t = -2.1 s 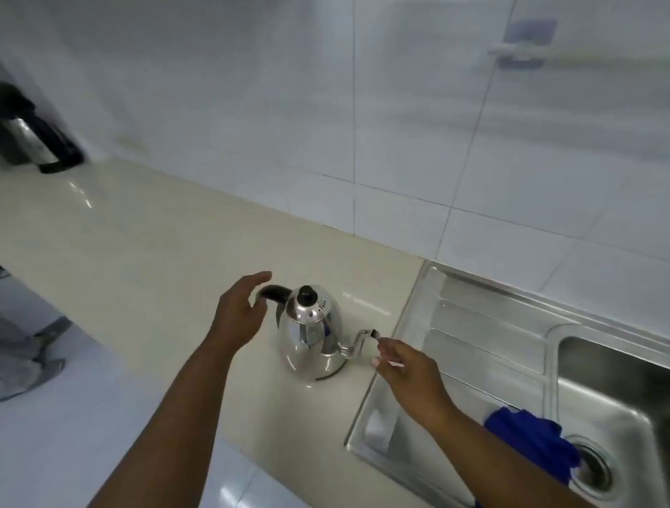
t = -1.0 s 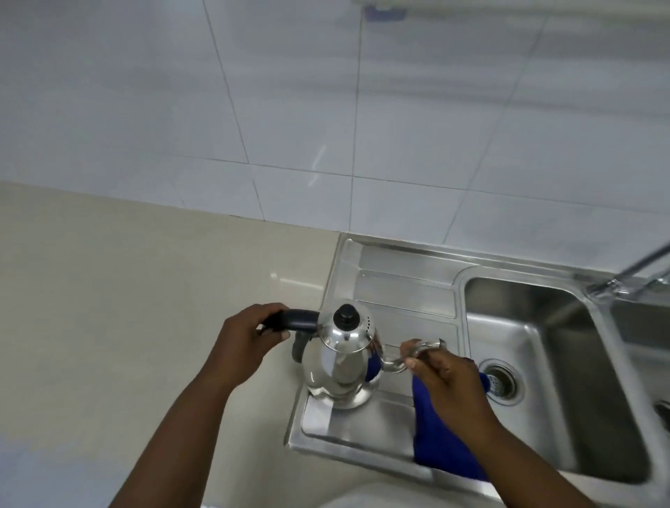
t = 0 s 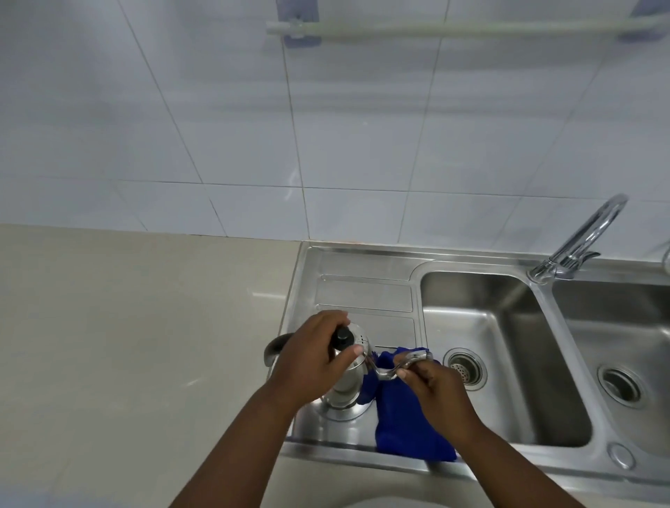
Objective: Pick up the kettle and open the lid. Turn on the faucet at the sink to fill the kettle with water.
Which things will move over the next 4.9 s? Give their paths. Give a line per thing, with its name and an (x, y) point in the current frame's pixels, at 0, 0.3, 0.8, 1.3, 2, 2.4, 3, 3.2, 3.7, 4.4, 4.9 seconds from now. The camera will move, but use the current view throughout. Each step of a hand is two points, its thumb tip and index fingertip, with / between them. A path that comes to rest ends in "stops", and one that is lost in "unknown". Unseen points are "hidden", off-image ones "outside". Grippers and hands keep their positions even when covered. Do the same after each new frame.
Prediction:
steel gooseneck kettle with black handle: (347, 382) (347, 383) (342, 373) (342, 370) (338, 369) (338, 369) (397, 358) (467, 350) (560, 338) (540, 308) (533, 303)
steel kettle lid with black knob: (347, 338) (349, 339) (320, 327) (216, 361) (223, 372) (213, 364) stops
chrome faucet lever: (584, 259) (584, 259) (584, 259) (584, 259) (584, 259) (584, 259) (584, 259) (584, 259) (584, 259) (606, 259) (630, 256)
left hand: (358, 345)/(350, 319) (354, 332)/(350, 311) (315, 317)/(316, 319) (215, 358)/(208, 337) (230, 357)/(215, 332) (296, 353)/(300, 328) (354, 343)/(350, 305) (411, 336)/(421, 307) (516, 319)/(517, 304) (501, 296)/(500, 282) (497, 291)/(493, 278)
right hand: (400, 373)/(393, 363) (400, 374)/(393, 362) (398, 374)/(391, 368) (404, 380)/(392, 369) (400, 376)/(385, 359) (400, 376)/(390, 368) (468, 357)/(462, 353) (542, 353)/(535, 344) (621, 337)/(621, 322) (606, 279)/(596, 262) (600, 298)/(596, 274)

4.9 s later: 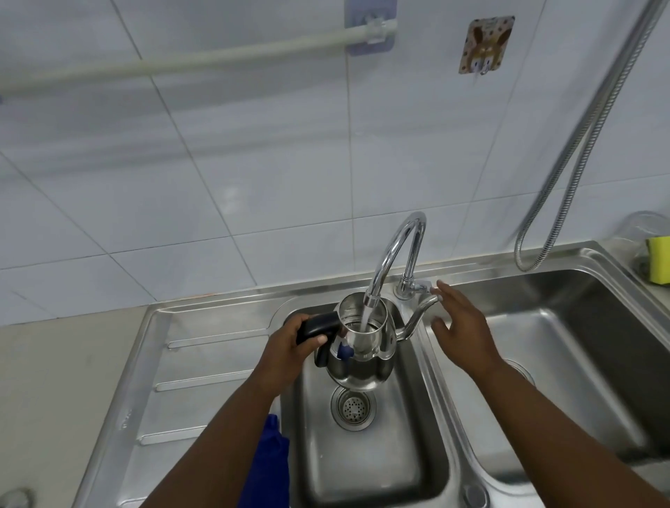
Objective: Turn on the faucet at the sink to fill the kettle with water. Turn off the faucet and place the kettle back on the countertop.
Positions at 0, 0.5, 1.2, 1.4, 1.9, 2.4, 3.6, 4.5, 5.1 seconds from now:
steel gooseneck kettle with black handle: (362, 344) (362, 340) (359, 339) (359, 339) (359, 340) (358, 340) (347, 370) (125, 506) outside
left hand: (322, 339)/(320, 323) (322, 333)/(320, 317) (320, 332)/(317, 317) (320, 333)/(318, 318) (320, 333)/(317, 320) (318, 334)/(316, 322) (302, 362)/(301, 349) (60, 503)/(69, 460) outside/(51, 472)
right hand: (437, 319)/(429, 293) (424, 312)/(415, 312) (421, 311)/(413, 310) (421, 311)/(412, 310) (421, 310)/(413, 309) (421, 338)/(427, 296) (406, 349)/(398, 337) (217, 474)/(210, 465) (190, 491)/(179, 482)

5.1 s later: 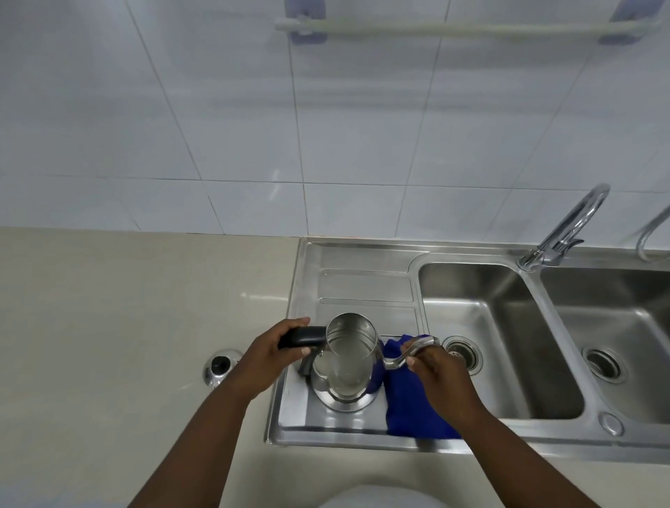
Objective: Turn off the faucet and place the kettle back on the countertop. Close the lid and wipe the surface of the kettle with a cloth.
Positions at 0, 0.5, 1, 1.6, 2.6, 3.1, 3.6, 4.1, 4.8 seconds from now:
steel kettle lid with black knob: (222, 368) (229, 363) (234, 356) (356, 332) (358, 332) (359, 332) (361, 331) (349, 324) (347, 323)
blue cloth: (416, 398) (416, 398) (416, 398) (416, 398) (416, 398) (416, 398) (416, 398) (416, 398) (388, 360)
left hand: (307, 352)/(309, 325) (245, 368)/(238, 338) (232, 364)/(231, 341) (358, 336)/(357, 310) (359, 326)/(356, 305) (360, 326)/(359, 301) (364, 328)/(368, 308) (359, 323)/(364, 306) (358, 318)/(359, 297)
right hand: (410, 360)/(402, 352) (411, 362)/(405, 356) (412, 364)/(404, 355) (411, 362)/(403, 354) (410, 362)/(403, 354) (412, 360)/(404, 351) (412, 353)/(404, 345) (383, 308)/(377, 305) (399, 356)/(394, 336)

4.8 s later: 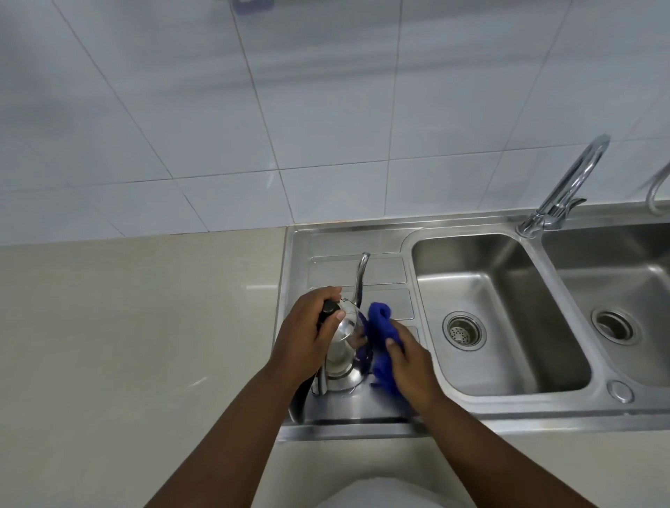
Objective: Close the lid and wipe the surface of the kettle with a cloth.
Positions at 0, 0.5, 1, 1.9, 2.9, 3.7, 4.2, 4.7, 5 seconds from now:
steel gooseneck kettle with black handle: (343, 354) (330, 350) (330, 350) (345, 345) (347, 365) (333, 370) (339, 367) (348, 363) (341, 354)
blue cloth: (383, 346) (350, 329) (356, 322) (365, 354) (360, 322) (355, 332) (360, 331) (367, 322) (372, 334)
left hand: (338, 311)/(339, 289) (325, 300)/(342, 293) (322, 304)/(338, 294) (339, 311)/(339, 293) (350, 313)/(330, 270) (351, 300)/(323, 260) (352, 302)/(328, 262) (355, 298)/(320, 269) (362, 305)/(316, 266)
right hand: (391, 343)/(384, 322) (354, 337)/(358, 303) (349, 339)/(360, 305) (372, 338)/(372, 319) (367, 278)/(337, 286) (366, 314)/(357, 294) (352, 253)/(322, 288) (360, 268)/(328, 288) (378, 308)/(349, 318)

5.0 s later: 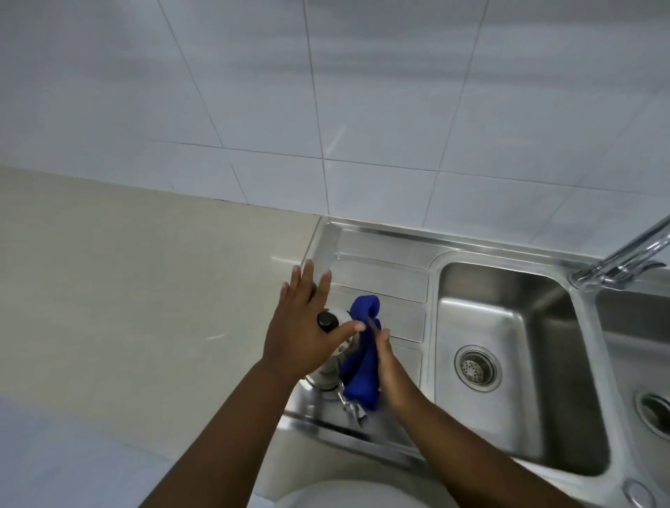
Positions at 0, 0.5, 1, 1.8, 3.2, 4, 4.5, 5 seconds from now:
blue cloth: (363, 353) (355, 330) (350, 326) (368, 337) (368, 363) (403, 375) (401, 408) (401, 408)
left hand: (360, 321)/(328, 268) (360, 326)/(322, 272) (359, 331)/(326, 276) (357, 325)/(338, 281) (357, 320)/(346, 273) (355, 322)/(355, 280) (308, 299)/(310, 267) (277, 334)/(284, 315)
right hand: (376, 328)/(350, 327) (363, 300)/(337, 303) (363, 300)/(337, 295) (368, 287)/(338, 312) (368, 391)/(376, 345) (374, 397)/(399, 362) (395, 363)/(392, 348) (391, 365)/(384, 351)

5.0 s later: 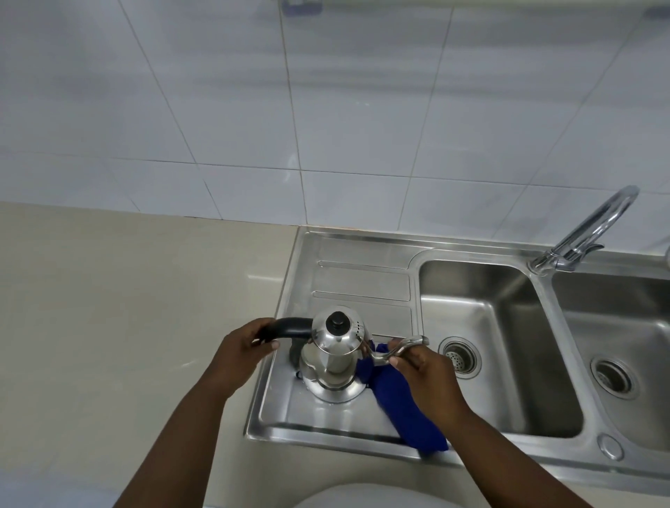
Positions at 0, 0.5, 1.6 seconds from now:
steel gooseneck kettle with black handle: (335, 359) (266, 316) (188, 315)
steel kettle lid with black knob: (338, 327) (262, 276) (178, 282)
left hand: (276, 346)/(281, 325) (200, 303)/(203, 284) (131, 305)/(130, 280)
right hand: (392, 361)/(386, 348) (324, 314)/(319, 304) (237, 310)/(235, 308)

